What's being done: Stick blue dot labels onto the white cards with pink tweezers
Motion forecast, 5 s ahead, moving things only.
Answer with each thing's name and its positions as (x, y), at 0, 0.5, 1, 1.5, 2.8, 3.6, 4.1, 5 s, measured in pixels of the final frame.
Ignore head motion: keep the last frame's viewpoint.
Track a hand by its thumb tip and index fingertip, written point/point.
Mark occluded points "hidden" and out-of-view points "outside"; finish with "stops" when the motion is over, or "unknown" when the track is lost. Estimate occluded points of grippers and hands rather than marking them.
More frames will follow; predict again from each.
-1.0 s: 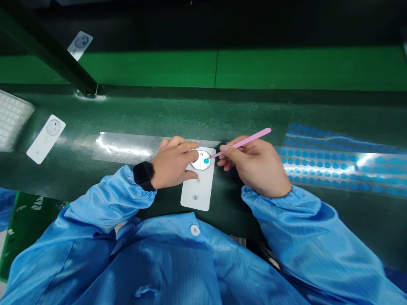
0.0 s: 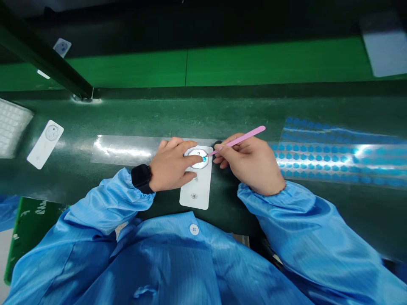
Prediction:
white card with round ring: (196, 177) (195, 177) (193, 176) (192, 177) (193, 176) (191, 175) (171, 97) (131, 46)
white card with round ring: (385, 46) (385, 46) (385, 46) (385, 46) (385, 46) (385, 46) (385, 46) (231, 131)
left hand: (193, 174)/(199, 162) (194, 175)/(201, 162) (192, 174)/(201, 160) (191, 173)/(201, 159) (191, 169)/(202, 160) (190, 166)/(199, 158) (178, 92)/(180, 79) (235, 32)/(241, 24)

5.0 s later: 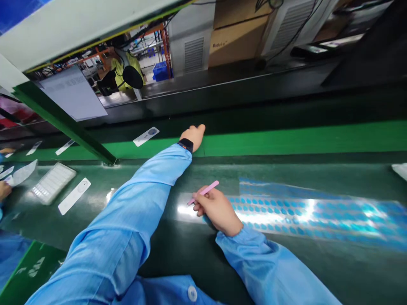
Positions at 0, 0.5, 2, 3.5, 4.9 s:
pink tweezers: (203, 192) (215, 188) (213, 186) (204, 193) (207, 193)
white card with round ring: (186, 184) (166, 199) (182, 228) stops
blue dot label: hidden hidden (198, 202) (186, 210) (188, 210)
left hand: (195, 134)/(199, 130) (158, 188)/(159, 180) (175, 224)/(178, 214) (177, 222)/(179, 218) (176, 222)/(187, 215)
right hand: (191, 193)/(194, 198) (197, 189)/(207, 192) (198, 190)/(205, 194) (187, 194)/(197, 200) (193, 198)/(194, 201)

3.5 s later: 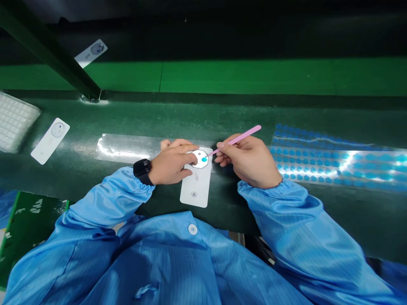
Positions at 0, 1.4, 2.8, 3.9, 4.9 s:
white card with round ring: (196, 177) (197, 176) (202, 176) (202, 166) (189, 68)
left hand: (189, 171)/(192, 167) (189, 171)/(200, 164) (189, 171)/(201, 160) (192, 164)/(198, 148) (121, 100)/(121, 93)

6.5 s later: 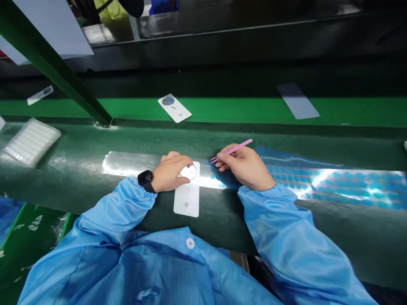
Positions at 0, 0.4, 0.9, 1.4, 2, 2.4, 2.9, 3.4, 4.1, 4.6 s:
pink tweezers: (231, 151) (231, 148) (230, 149) (223, 161) stops
blue dot label: hidden hidden (208, 163) (196, 175) (196, 175) (196, 175) (197, 175) (196, 174) (197, 173) hidden
left hand: (187, 181)/(191, 167) (188, 183)/(193, 171) (188, 184)/(193, 173) (191, 185)/(193, 174) (192, 185)/(193, 174) (192, 184)/(192, 175) (193, 184)/(194, 178) (192, 184)/(194, 180) (191, 184)/(195, 179) (190, 184)/(194, 176)
right hand: (211, 154)/(219, 156) (210, 151)/(218, 155) (211, 148)/(220, 155) (202, 162)/(210, 167) stops

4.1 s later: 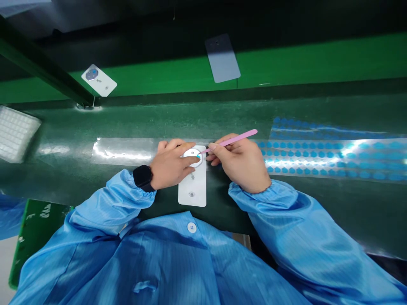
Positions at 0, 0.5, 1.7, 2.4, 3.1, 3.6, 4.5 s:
pink tweezers: (230, 141) (231, 140) (228, 138) (227, 137) (229, 136) (231, 135) (244, 134)
white card with round ring: (192, 175) (197, 175) (202, 177) (200, 177) (199, 178) (199, 179) (212, 4)
white card with round ring: (223, 58) (223, 58) (223, 58) (223, 58) (223, 58) (223, 58) (125, 61)
left hand: (193, 168)/(197, 162) (192, 168)/(196, 159) (191, 166)/(194, 158) (190, 166)/(194, 157) (191, 166)/(195, 157) (191, 166)/(192, 154) (134, 70)/(123, 68)
right hand: (206, 144)/(212, 150) (206, 142)/(213, 148) (206, 142)/(210, 147) (207, 142)/(210, 146) (208, 140)/(213, 143) (206, 137)/(214, 143) (228, 132)/(224, 140)

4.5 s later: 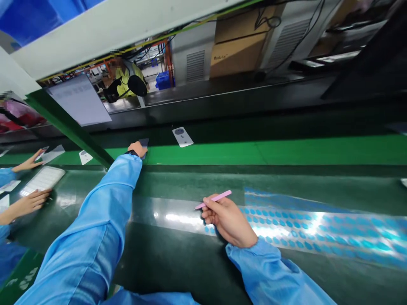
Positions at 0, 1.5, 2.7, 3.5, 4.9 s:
pink tweezers: (214, 200) (228, 195) (222, 204) (221, 207) (201, 196)
white card with round ring: (182, 136) (165, 139) (126, 153) stops
white card with round ring: (143, 147) (184, 225) (183, 229) (179, 229) (176, 233)
blue dot label: hidden hidden hidden (205, 229) (187, 219)
left hand: (148, 148)/(142, 147) (175, 152)/(173, 143) (175, 230)/(178, 216) (174, 229)/(177, 217) (177, 237)/(182, 222)
right hand: (200, 197)/(204, 203) (211, 192)/(218, 198) (209, 209)/(213, 211) (205, 215)/(212, 217) (186, 201)/(193, 206)

